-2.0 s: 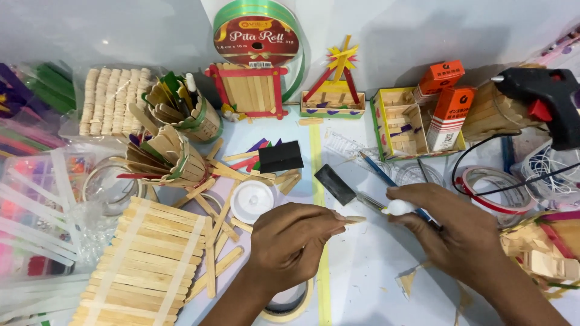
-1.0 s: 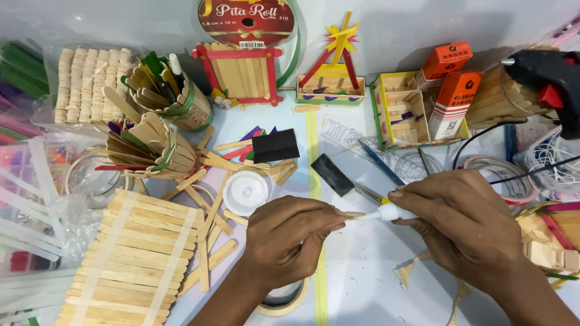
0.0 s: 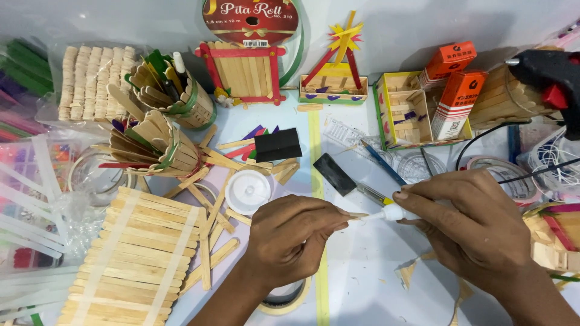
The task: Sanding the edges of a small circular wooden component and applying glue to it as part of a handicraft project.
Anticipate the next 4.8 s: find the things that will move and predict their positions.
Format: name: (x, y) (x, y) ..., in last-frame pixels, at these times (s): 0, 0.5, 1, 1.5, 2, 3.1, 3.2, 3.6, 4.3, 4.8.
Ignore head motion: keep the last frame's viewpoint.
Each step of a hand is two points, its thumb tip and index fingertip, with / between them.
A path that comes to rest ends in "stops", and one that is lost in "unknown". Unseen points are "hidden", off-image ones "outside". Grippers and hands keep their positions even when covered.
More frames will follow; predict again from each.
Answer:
small white glue bottle: (399, 213) (398, 213) (398, 214) (398, 213) (397, 213) (397, 214) (398, 214) (398, 214) (398, 214) (433, 202)
right hand: (412, 208)/(400, 195) (413, 207)/(400, 196) (414, 210)/(400, 199) (413, 207)/(399, 196) (412, 208)/(399, 197) (414, 208)/(400, 197) (416, 209)/(400, 198) (418, 209)/(400, 198) (414, 207)/(400, 197) (429, 215)/(428, 187)

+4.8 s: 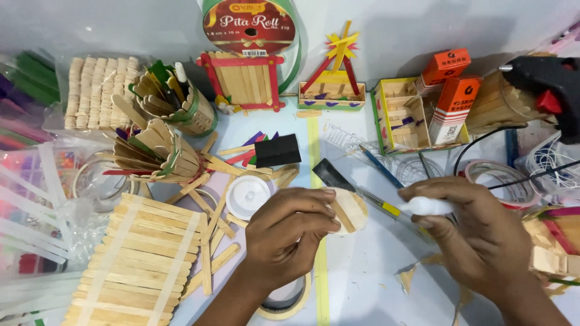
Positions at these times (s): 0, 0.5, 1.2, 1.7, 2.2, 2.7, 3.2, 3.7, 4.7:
small round wooden disc: (343, 211) (343, 217) (347, 223) (346, 221) (344, 222) (349, 225) (350, 227) (345, 228) (351, 236)
small white glue bottle: (428, 206) (405, 142) (414, 140) (411, 145) stops
left hand: (326, 215)/(336, 228) (332, 218)/(340, 229) (337, 224)/(341, 235) (340, 224)/(336, 231) (340, 225)/(340, 232) (353, 238)/(348, 237) (349, 237)/(345, 243) (342, 239)/(341, 240) (346, 250)/(347, 246)
right hand: (427, 219)/(425, 191) (398, 151)/(418, 130) (400, 138)/(420, 116) (418, 136)/(437, 118) (355, 240)/(360, 235) (359, 242)/(361, 237) (360, 244)/(362, 239) (354, 245)/(358, 237) (356, 252)/(360, 247)

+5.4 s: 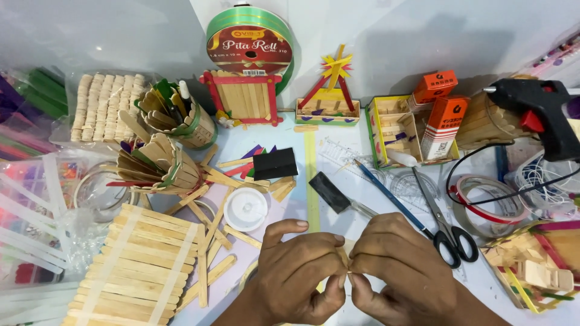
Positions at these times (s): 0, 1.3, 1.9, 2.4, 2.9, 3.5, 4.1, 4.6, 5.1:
small round wooden disc: (345, 253) (341, 246) (334, 247) (334, 251) (334, 252) (338, 247) (323, 235) (322, 225) (317, 230)
narrow black sandpaper piece: (329, 192) (329, 192) (329, 192) (329, 192) (329, 192) (329, 192) (329, 192) (331, 193) (352, 183)
left hand: (337, 267)/(341, 269) (342, 250)/(341, 248) (343, 243)/(335, 242) (325, 236)/(330, 243) (325, 240)/(331, 249) (313, 245)/(329, 253) (335, 235)/(333, 225) (324, 227)/(324, 214) (322, 227)/(321, 220)
right hand: (347, 278)/(353, 269) (356, 261)/(353, 250) (346, 251)/(345, 248) (340, 260)/(342, 243) (350, 248)/(342, 249) (350, 256)/(345, 251) (378, 215)/(374, 195) (337, 204)/(337, 193) (357, 200)/(370, 195)

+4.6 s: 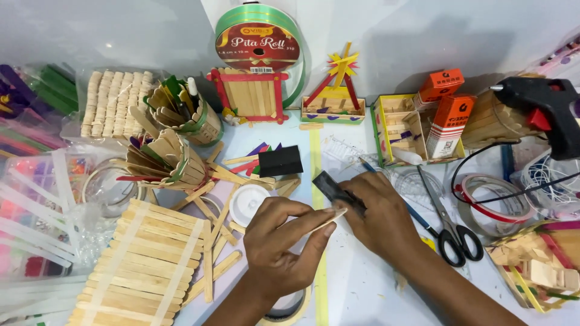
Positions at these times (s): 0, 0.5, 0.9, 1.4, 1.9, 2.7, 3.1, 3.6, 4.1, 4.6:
small round wooden disc: (327, 221) (323, 225) (330, 230) (330, 233) (321, 248) (328, 235) (330, 234) (329, 234) (329, 236) (329, 242)
narrow black sandpaper piece: (335, 191) (357, 181) (371, 186) (356, 217) (340, 253) (346, 243) (350, 248) (351, 242) (347, 250) (342, 260)
left hand: (329, 222)/(329, 210) (328, 223)/(327, 215) (328, 232)/(336, 233) (337, 222)/(335, 222) (329, 229)/(328, 235) (335, 230)/(329, 239) (330, 230)/(335, 232) (341, 240)/(337, 230) (326, 230)/(333, 231) (326, 229)/(332, 235)
right hand: (341, 201)/(341, 191) (362, 197)/(374, 193) (374, 195)/(374, 179) (369, 212)/(350, 203) (357, 253)/(332, 239) (363, 241)/(340, 228) (365, 244)/(342, 233) (370, 235)/(344, 226) (366, 251)/(340, 234) (361, 258)/(336, 247)

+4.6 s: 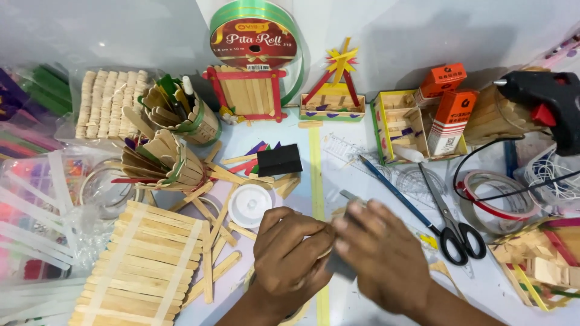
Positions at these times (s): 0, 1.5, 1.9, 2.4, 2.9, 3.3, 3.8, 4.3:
small round wooden disc: (328, 243) hidden (324, 240) (329, 235) (327, 234) (317, 231) (319, 232) (315, 234)
narrow black sandpaper piece: (343, 260) (336, 264) (346, 232) (361, 206) (351, 220) (340, 231) (340, 227) (336, 239)
left hand: (325, 230)/(331, 236) (322, 233)/(330, 235) (338, 226)/(334, 228) (335, 224)/(334, 225) (334, 221)/(331, 221) (330, 229)/(335, 229) stops
right hand: (362, 257)/(336, 246) (358, 262)/(331, 248) (363, 233)/(341, 216) (364, 213)/(347, 194) (365, 234)/(338, 207) (341, 255)/(329, 222) (343, 244)/(334, 212) (337, 262)/(328, 228)

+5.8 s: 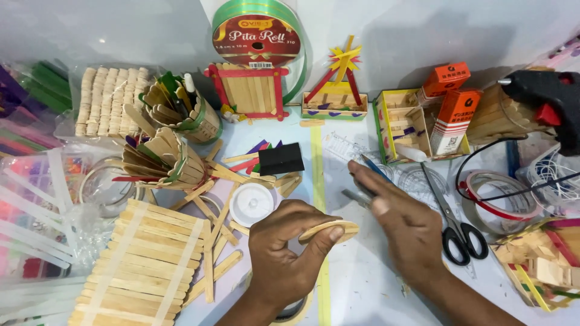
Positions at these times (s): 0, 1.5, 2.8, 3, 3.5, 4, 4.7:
small round wooden disc: (329, 232) (316, 233) (323, 230) (323, 228) (324, 232) (335, 236) (332, 235)
narrow black sandpaper piece: (365, 190) (338, 238) (349, 226) (347, 229) (351, 251) (361, 217) (359, 197)
left hand: (339, 227)/(341, 220) (326, 224)/(331, 224) (335, 226)/(335, 221) (335, 228)/(336, 221) (341, 234)/(339, 228) (347, 234)/(347, 228) (339, 227)/(338, 226)
right hand: (372, 202)/(359, 173) (340, 263)/(331, 224) (354, 244)/(343, 206) (354, 250)/(341, 210) (361, 278)/(340, 233) (375, 230)/(350, 196) (375, 211)/(351, 184)

